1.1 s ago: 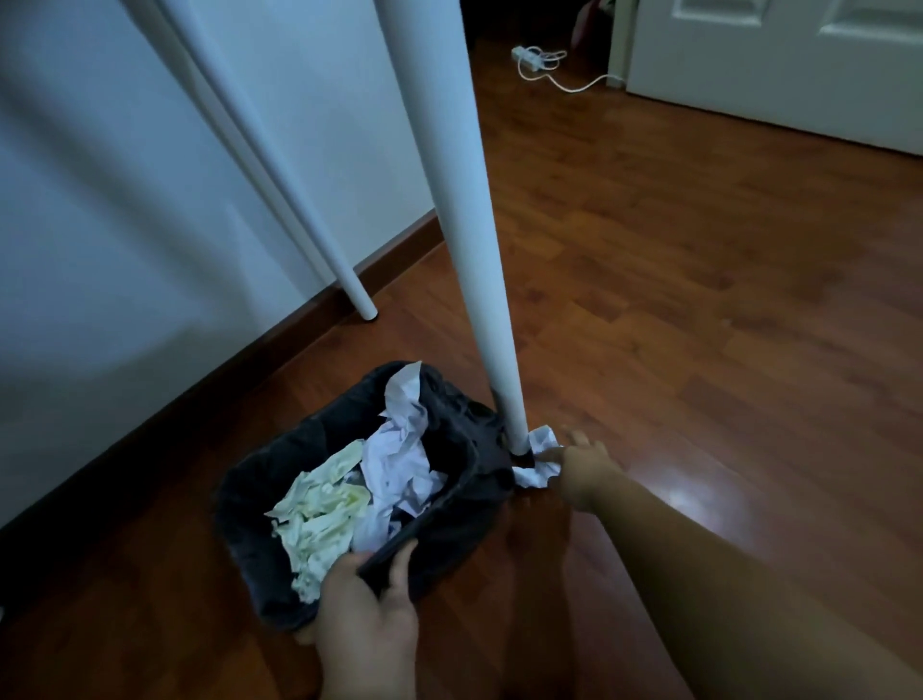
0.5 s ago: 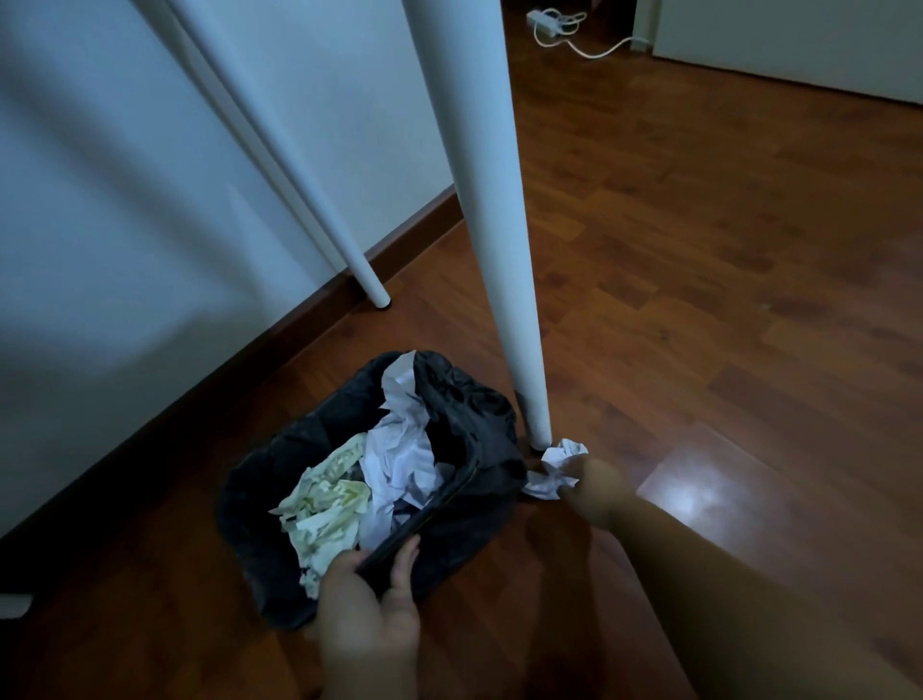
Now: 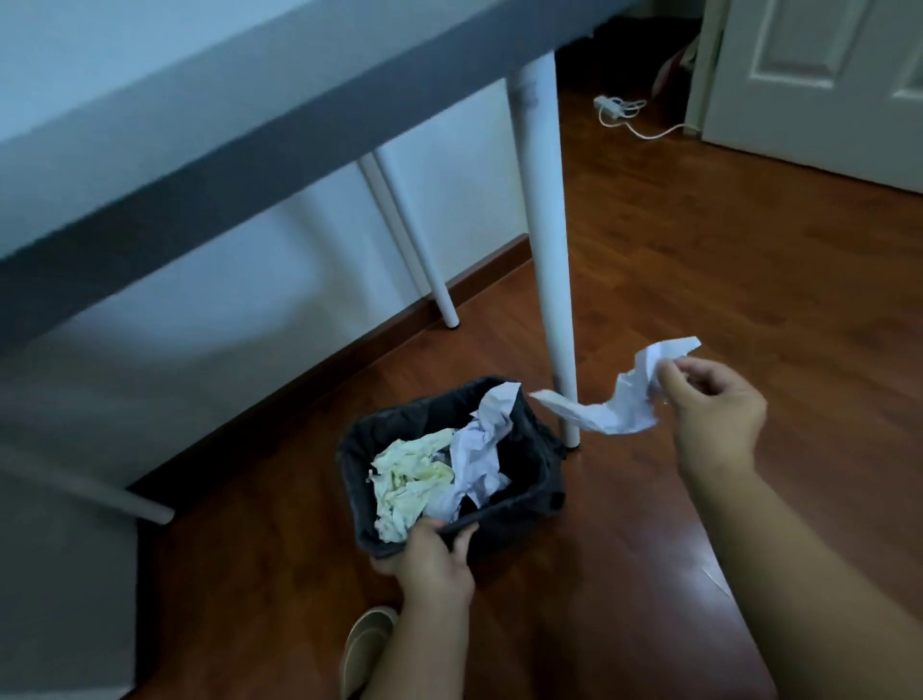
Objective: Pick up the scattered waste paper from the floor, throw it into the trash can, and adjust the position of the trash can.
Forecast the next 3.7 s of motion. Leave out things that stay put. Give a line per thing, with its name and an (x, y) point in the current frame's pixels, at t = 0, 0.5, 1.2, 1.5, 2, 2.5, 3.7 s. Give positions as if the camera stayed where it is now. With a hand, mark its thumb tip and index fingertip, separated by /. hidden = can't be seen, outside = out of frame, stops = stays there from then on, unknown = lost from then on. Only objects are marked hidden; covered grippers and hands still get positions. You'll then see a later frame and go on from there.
black-lined trash can: (450, 469) (357, 589) outside outside outside outside outside
crumpled white paper scrap: (627, 400) (472, 454) outside stops
left hand: (446, 526)/(399, 525) outside/(240, 650) unknown
right hand: (664, 367)/(662, 364) (450, 610)/(464, 642) outside outside outside outside outside

